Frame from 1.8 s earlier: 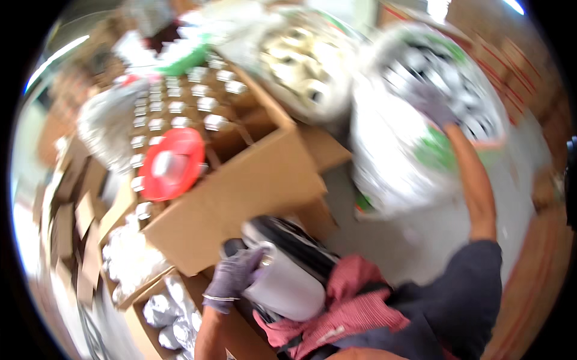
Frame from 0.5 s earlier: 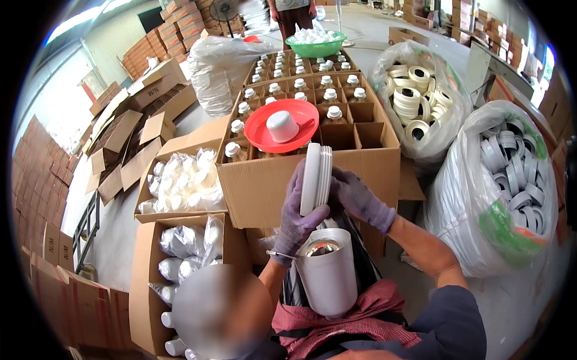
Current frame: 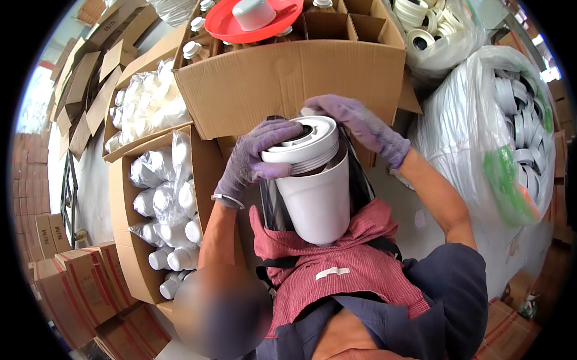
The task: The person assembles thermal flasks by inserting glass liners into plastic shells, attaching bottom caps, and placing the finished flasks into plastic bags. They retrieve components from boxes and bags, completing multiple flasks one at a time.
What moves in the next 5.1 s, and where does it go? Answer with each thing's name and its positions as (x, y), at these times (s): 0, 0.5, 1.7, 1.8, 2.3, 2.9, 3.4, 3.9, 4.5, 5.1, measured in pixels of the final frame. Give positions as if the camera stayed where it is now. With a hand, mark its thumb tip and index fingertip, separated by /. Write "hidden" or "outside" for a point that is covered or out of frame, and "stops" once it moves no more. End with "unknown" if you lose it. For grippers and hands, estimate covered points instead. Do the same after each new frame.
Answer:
grey-white flask shell with handle: (316, 198) (312, 198) (336, 162) (333, 172) (345, 128) (320, 147) (313, 137) (299, 121) (165, 85) (199, 73)
grey threaded bottom cap: (302, 144) (301, 155) (387, 141) (386, 144) (401, 110) (382, 106) (365, 105) (350, 80) (122, 77) (150, 58)
grey-white cup lid: (254, 13) (254, 13) (254, 13) (254, 13) (254, 13) (254, 13) (254, 13) (254, 13) (241, 11) (267, 99)
left hand: (293, 175)/(296, 128) (289, 166)/(290, 139) (296, 153)/(304, 142) (290, 151)/(297, 144) (298, 141)/(300, 122) (266, 130)/(276, 126) (255, 122)/(269, 124) (234, 138)/(232, 120) (190, 117)/(175, 103) (213, 117)/(210, 98)
right hand: (331, 99)/(316, 104) (309, 139)/(295, 138) (396, 115)/(370, 107) (398, 132)/(369, 101) (392, 87)/(366, 78) (408, 137)/(352, 48) (381, 91)/(344, 37) (318, 56)/(301, 50) (246, 37)/outside (266, 122)/(273, 84)

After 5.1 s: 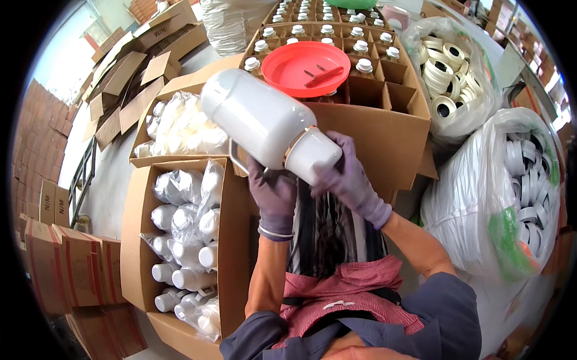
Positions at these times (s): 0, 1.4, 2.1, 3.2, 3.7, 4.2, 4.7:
grey-white flask shell with handle: (257, 117) (276, 216) (285, 221) (342, 252) stops
grey threaded bottom cap: (215, 88) (303, 195) (322, 203) hidden hidden hidden hidden
grey-white cup lid: (314, 157) hidden hidden (339, 193) stops
red pronged wrench: (324, 76) (318, 158) (341, 208) (323, 76) stops
clear plastic bag: hidden hidden hidden (185, 225) (189, 223) (255, 141) (281, 114)
left hand: (260, 160)/(260, 141) (270, 184)/(283, 185) (273, 189)/(282, 193) (266, 224)/(260, 215) (212, 228)/(208, 229) (201, 170)/(226, 131) (281, 143)/(285, 130)
right hand: (311, 177)/(321, 144) (339, 186)/(327, 183) (343, 208)/(336, 198) (327, 115)/(319, 108) (309, 162)/(304, 156) (286, 85)/(282, 101) (322, 149)/(316, 111)

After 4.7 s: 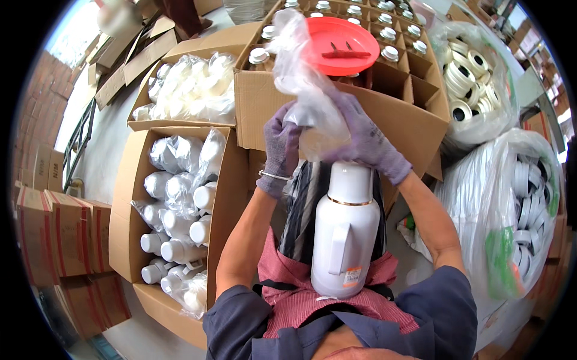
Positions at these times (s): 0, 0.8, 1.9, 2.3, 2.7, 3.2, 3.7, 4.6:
grey-white flask shell with handle: (344, 245) (336, 235) (270, 243) (177, 171) (182, 130) (182, 131) (185, 124) (180, 122)
grey-white cup lid: (351, 182) (336, 176) (213, 270) (157, 220) (160, 170) (163, 178) (163, 171) (162, 167)
clear plastic bag: (305, 85) (341, 226) (257, 255) (169, 170) (172, 126) (174, 128) (176, 122) (170, 120)
clear plastic bag: hidden hidden hidden (246, 66) (246, 66) (246, 66) (250, 74) (274, 149)
left hand: (295, 117)/(301, 104) (326, 218)/(313, 211) (280, 272)/(290, 252) (196, 203)/(195, 191) (197, 161)/(198, 154) (206, 166)/(205, 158) (210, 157)/(206, 155) (195, 160)/(202, 149)
right hand: (340, 130)/(339, 89) (366, 289)/(366, 285) (341, 219)/(325, 219) (210, 92)/(208, 86) (244, 96)/(245, 93) (250, 108)/(246, 107) (250, 73)/(252, 71) (305, 172)/(297, 174)

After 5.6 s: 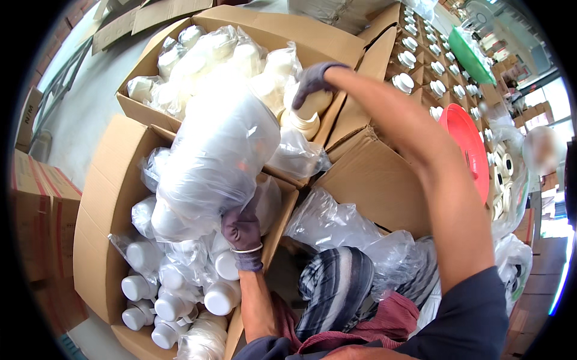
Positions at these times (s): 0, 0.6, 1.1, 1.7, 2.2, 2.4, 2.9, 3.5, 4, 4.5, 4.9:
grey-white flask shell with handle: (221, 153) (215, 154) (283, 92) (291, 114) hidden hidden hidden hidden hidden hidden hidden
grey-white cup lid: (178, 220) (177, 221) (252, 63) hidden hidden hidden hidden hidden hidden hidden hidden
clear plastic bag: (218, 157) (213, 158) (280, 86) (293, 108) hidden hidden hidden hidden hidden hidden hidden
cream flask shell with handle: (301, 120) (302, 118) (449, 11) (449, 11) (448, 181) (485, 262) (478, 285) (412, 325) (401, 321) (401, 321) (376, 338)
cream cup lid: (311, 97) (282, 103) (492, 66) (525, 193) (518, 269) (507, 284) (482, 284) (478, 178) stops
silver glass liner with white stopper: (483, 179) (483, 179) (483, 179) (483, 179) (483, 179) (483, 179) (483, 179) (456, 155) (515, 206) (463, 250) (318, 287)
left hand: (237, 214)/(245, 201) (229, 216)/(237, 204) (293, 135)/(290, 127) (293, 113)/(275, 107) (413, 178)/(413, 152) (407, 205)/(414, 186) (461, 261)/(446, 232) (423, 314)/(420, 302) (466, 248)/(467, 221) (486, 229)/(481, 170) (328, 309)/(325, 276)
right hand: (294, 105)/(299, 91) (262, 93)/(278, 93) (492, 78)/(493, 42) (537, 213)/(529, 186) (514, 282)/(524, 237) (490, 297)/(521, 270) (483, 288)/(496, 268) (456, 151)/(461, 137) (529, 232)/(532, 222) (445, 276)/(450, 257) (385, 354)/(396, 334)

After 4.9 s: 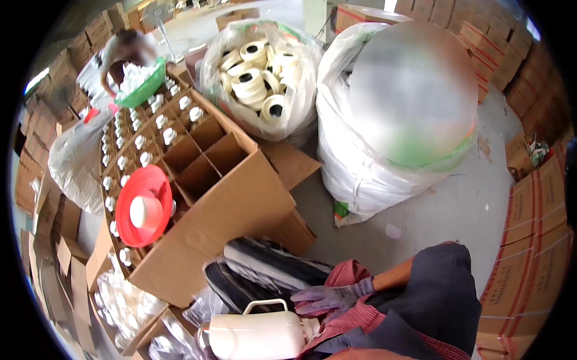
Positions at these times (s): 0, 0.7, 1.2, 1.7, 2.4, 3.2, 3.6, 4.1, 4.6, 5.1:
cream flask shell with handle: (259, 335) (217, 325) (203, 306) (201, 284) (206, 274) (193, 287) (252, 311) (282, 306) (275, 302) (273, 302)
silver glass liner with white stopper: (205, 337) (224, 313) (200, 283) (208, 256) (205, 241) (225, 279) (236, 296) (247, 298) (257, 299) (268, 301)
cream threaded bottom cap: hidden hidden hidden (263, 114) (263, 114) (263, 114) (263, 114) (263, 114) (263, 114) (282, 112)
left hand: (227, 340)/(206, 328) (224, 335)/(214, 318) (219, 318)/(215, 305) (219, 297)/(219, 288) (244, 284)/(245, 278) (161, 296)/(162, 290) (244, 292)/(228, 298) (278, 296)/(276, 285) (272, 304)/(266, 292) (272, 304)/(250, 290)
right hand: (321, 321)/(294, 307) (227, 338)/(179, 312) (196, 330)/(154, 296) (177, 310)/(146, 263) (168, 287)/(148, 247) (240, 292)/(217, 238) (298, 308)/(292, 290) (272, 293)/(245, 290) (254, 285)/(238, 277) (281, 111)/(286, 98)

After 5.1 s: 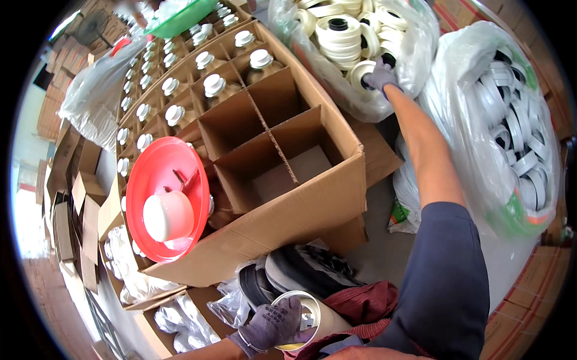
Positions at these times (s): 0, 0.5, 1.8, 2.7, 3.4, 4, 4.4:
cream flask shell with handle: (311, 322) (311, 336) (301, 358) outside (337, 337) (341, 353) (331, 348)
silver glass liner with white stopper: (305, 318) (298, 316) (285, 344) hidden hidden hidden hidden
cream threaded bottom cap: (365, 78) (347, 103) (236, 315) (294, 324) (399, 296) (373, 346) (362, 329)
left hand: (313, 331)/(289, 308) (300, 305)/(284, 284) (249, 331)/(222, 311) (270, 319)/(267, 292) (318, 355)/(309, 348) (306, 325)/(319, 320) (289, 333)/(301, 320)
right hand: (364, 77)/(373, 62) (377, 109)/(366, 82) (249, 311)/(263, 315) (324, 344)/(303, 327) (380, 274)/(362, 272) (356, 347)/(339, 334) (359, 328)/(330, 298)

